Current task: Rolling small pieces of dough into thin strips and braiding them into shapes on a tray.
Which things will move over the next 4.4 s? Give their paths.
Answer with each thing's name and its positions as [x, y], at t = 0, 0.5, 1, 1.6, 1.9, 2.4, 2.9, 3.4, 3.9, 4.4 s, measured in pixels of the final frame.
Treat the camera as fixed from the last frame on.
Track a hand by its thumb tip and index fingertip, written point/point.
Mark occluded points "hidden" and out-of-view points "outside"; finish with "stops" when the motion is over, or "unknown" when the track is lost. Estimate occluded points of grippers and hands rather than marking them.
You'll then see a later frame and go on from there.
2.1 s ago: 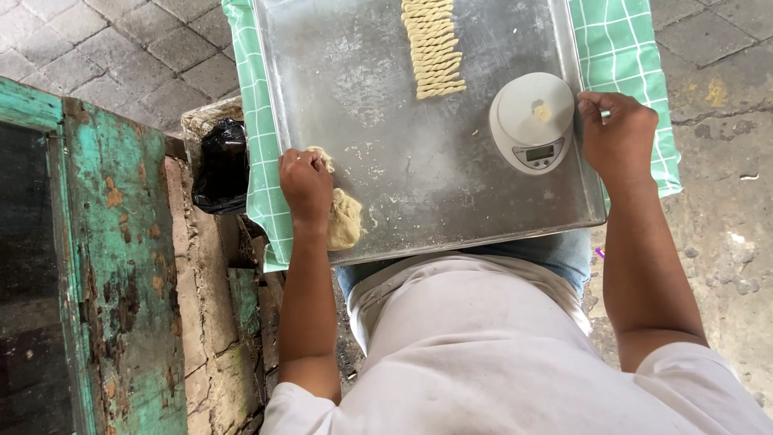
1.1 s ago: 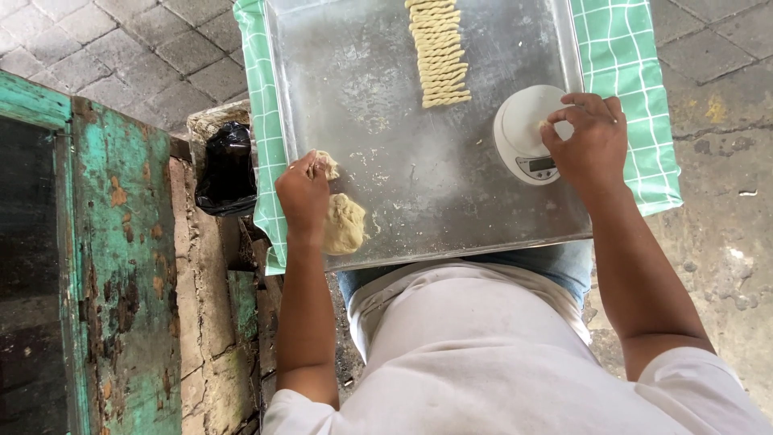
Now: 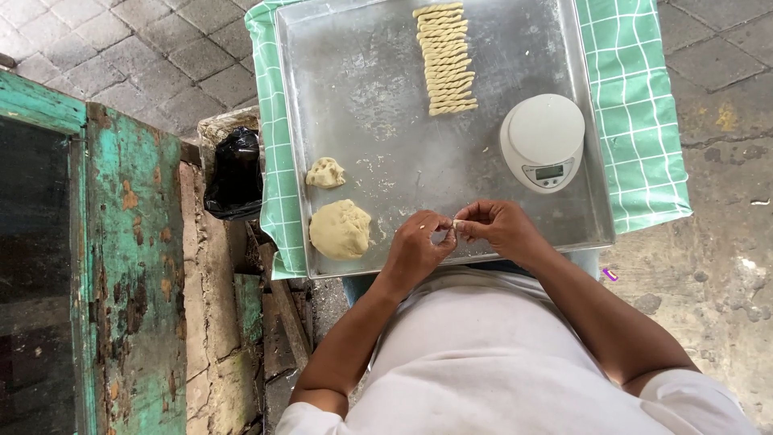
small piece of dough: [457, 225] [536, 140] [548, 131] [548, 131] [548, 131] [549, 131] [461, 214] [454, 218] [460, 224] [456, 226]
left hand: [454, 230]/[450, 225] [327, 176]/[325, 178] [326, 175]/[324, 163] [318, 174]/[308, 151] [320, 173]/[307, 152] [319, 176]/[313, 157] [456, 224]/[455, 209] [454, 220]/[448, 218] [470, 233]/[464, 219] [459, 228]/[459, 216]
right hand: [457, 225]/[457, 220] [542, 144]/[537, 140] [593, 124]/[589, 115] [607, 129]/[593, 123] [590, 129]/[587, 117] [548, 134]/[554, 128] [459, 213]/[463, 197] [452, 217]/[454, 214] [458, 220]/[465, 229] [459, 223]/[447, 226]

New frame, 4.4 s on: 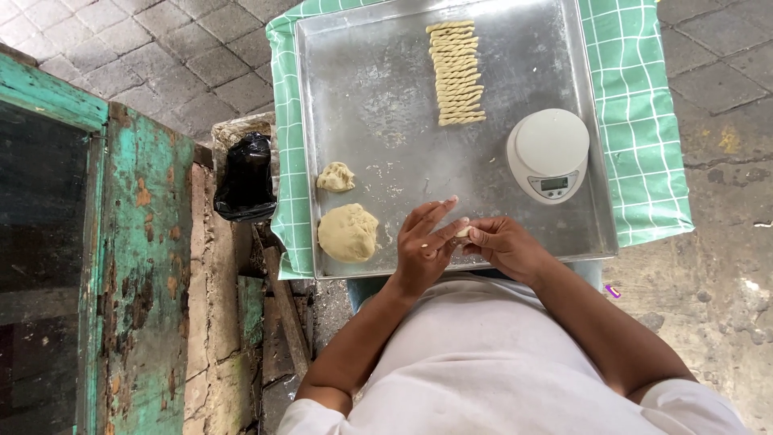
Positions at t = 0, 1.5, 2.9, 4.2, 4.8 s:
left hand: [467, 233]/[467, 221] [462, 226]/[465, 222] [467, 232]/[462, 208] [465, 230]/[474, 214] [462, 218]/[469, 210]
right hand: [467, 230]/[454, 232] [459, 224]/[448, 236] [462, 226]/[450, 227] [468, 220]/[452, 225] [471, 209]/[447, 215]

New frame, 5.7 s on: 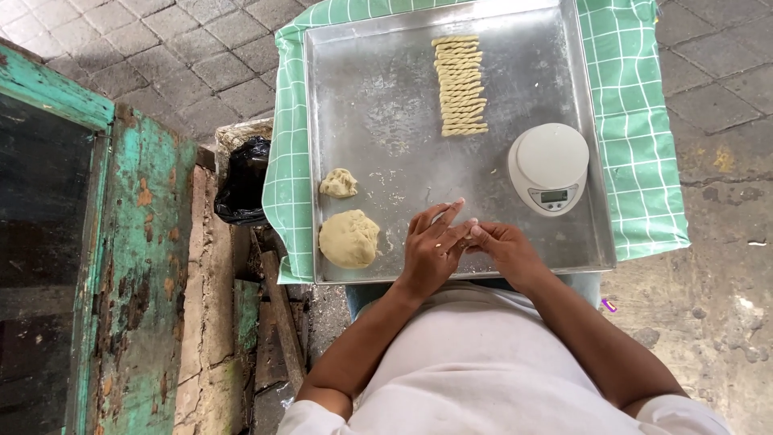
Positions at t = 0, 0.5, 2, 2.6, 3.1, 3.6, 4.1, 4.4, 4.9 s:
left hand: [473, 234]/[476, 222] [466, 232]/[472, 225] [479, 239]/[471, 213] [464, 233]/[470, 223] [476, 240]/[475, 216] [473, 238]/[475, 220] [476, 237]/[479, 225] [472, 233]/[475, 222] [360, 149]/[339, 127]
right hand: [471, 224]/[456, 240] [475, 218]/[450, 245] [472, 224]/[467, 238] [467, 225]/[450, 236] [473, 225]/[467, 235] [466, 230]/[454, 239] [469, 223]/[446, 239] [462, 230]/[455, 238] [461, 208]/[450, 187]

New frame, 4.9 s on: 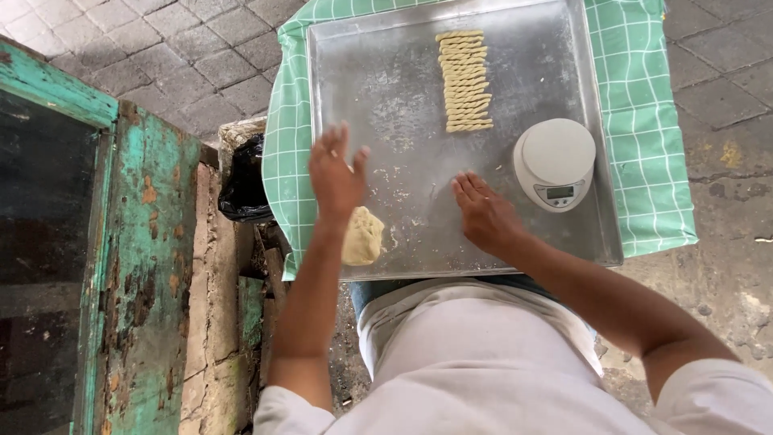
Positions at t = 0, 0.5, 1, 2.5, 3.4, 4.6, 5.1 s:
left hand: [364, 147]/[343, 125] [342, 127]/[307, 104] stops
right hand: [465, 205]/[455, 185] [377, 168]/[381, 130] [427, 229]/[427, 186] [406, 222]/[406, 179] [376, 172]/[388, 137] [426, 240]/[428, 192] [429, 254]/[433, 202]

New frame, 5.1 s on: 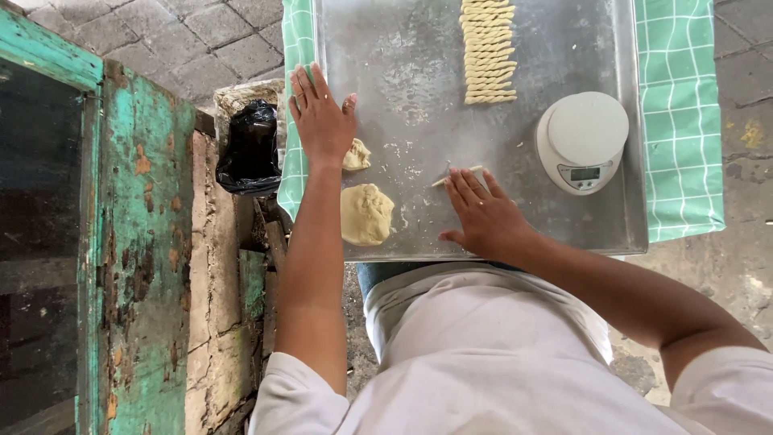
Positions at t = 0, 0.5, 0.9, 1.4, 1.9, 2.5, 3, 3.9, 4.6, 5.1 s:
small piece of dough: [457, 176] [461, 151] [451, 158] [456, 157] [459, 160] [458, 165] [457, 171] [463, 181] stops
left hand: [351, 95]/[311, 65] [435, 157]/[424, 126] [450, 198]/[448, 162] [446, 191]/[445, 160] [443, 197]/[441, 166] [458, 196]/[452, 158] [454, 207]/[451, 171] [455, 218]/[452, 178] [455, 222]/[454, 182] [457, 224]/[454, 186]
right hand: [440, 236]/[446, 180] [464, 162]/[458, 130] [465, 188]/[455, 162] [466, 190]/[461, 161] [465, 201]/[469, 165] [450, 192]/[457, 152] [459, 197]/[459, 166] [471, 207]/[470, 175] [468, 212]/[464, 178] [468, 215]/[467, 185]

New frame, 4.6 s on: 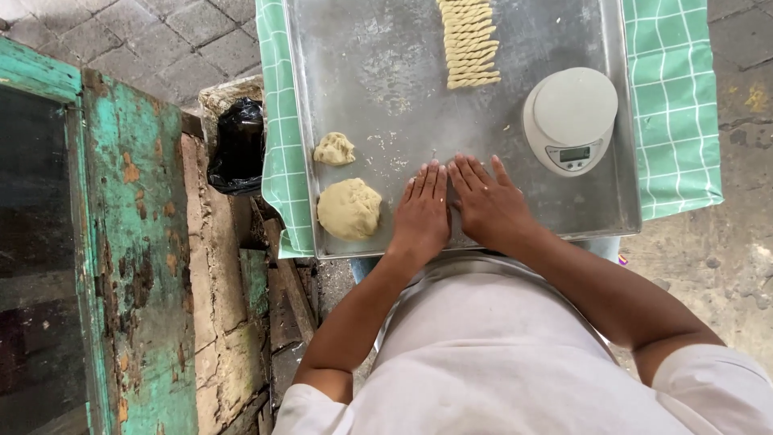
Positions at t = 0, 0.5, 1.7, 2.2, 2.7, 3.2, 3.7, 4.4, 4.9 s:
small piece of dough: [448, 173] [450, 176] [451, 185] [449, 181] [452, 183] [465, 186] [467, 186] [456, 182] [455, 182]
left hand: [445, 213]/[442, 171] [446, 214]/[442, 176] [449, 221]/[443, 182] [446, 215]/[440, 176] [447, 214]/[441, 180] [467, 230]/[459, 191] [463, 229]/[460, 192] [450, 219]/[450, 180] [453, 220]/[448, 184]
right hand: [456, 201]/[451, 167] [457, 204]/[455, 174] [452, 208]/[452, 177] [451, 199]/[450, 168] [453, 201]/[455, 169] [472, 208]/[468, 180] [484, 211]/[480, 181] [458, 207]/[455, 176] [458, 207]/[458, 178]

